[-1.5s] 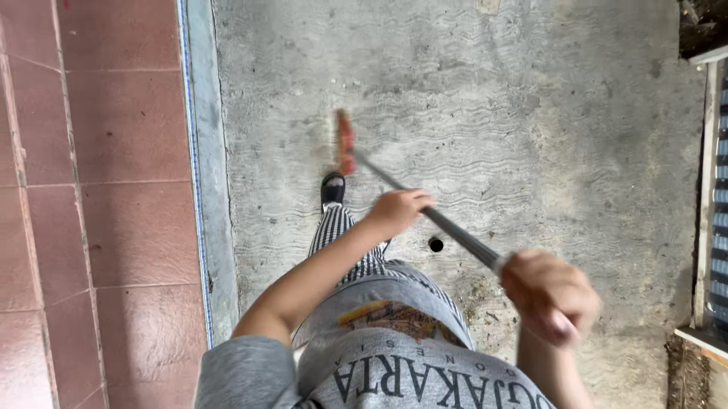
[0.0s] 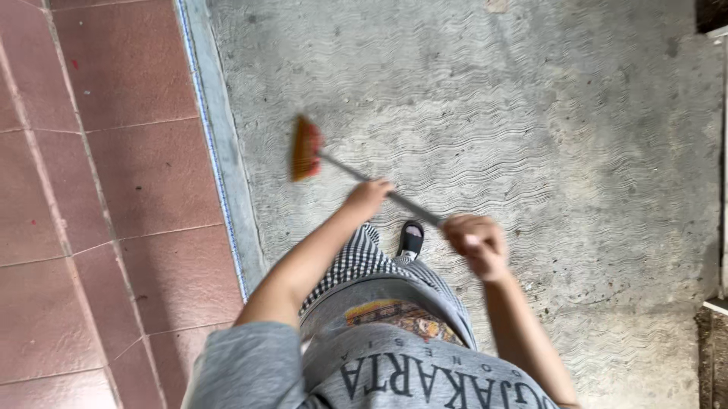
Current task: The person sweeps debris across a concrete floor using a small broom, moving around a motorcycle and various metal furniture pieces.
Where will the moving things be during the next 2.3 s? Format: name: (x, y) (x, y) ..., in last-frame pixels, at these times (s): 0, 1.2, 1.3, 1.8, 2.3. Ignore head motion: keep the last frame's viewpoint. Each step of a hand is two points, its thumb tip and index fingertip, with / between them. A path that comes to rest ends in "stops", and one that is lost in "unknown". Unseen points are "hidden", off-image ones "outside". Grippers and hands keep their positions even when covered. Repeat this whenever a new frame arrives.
red broom with gray handle: (392, 195) (461, 90) (501, 80) (386, 89) (519, 56)
left hand: (386, 195)/(394, 190) (451, 107)/(454, 110) (487, 96)/(493, 96) (378, 111)/(381, 108) (496, 81)/(494, 85)
right hand: (472, 242)/(477, 257) (572, 97)/(562, 125) (679, 91)/(651, 122) (502, 58)/(500, 97) outside

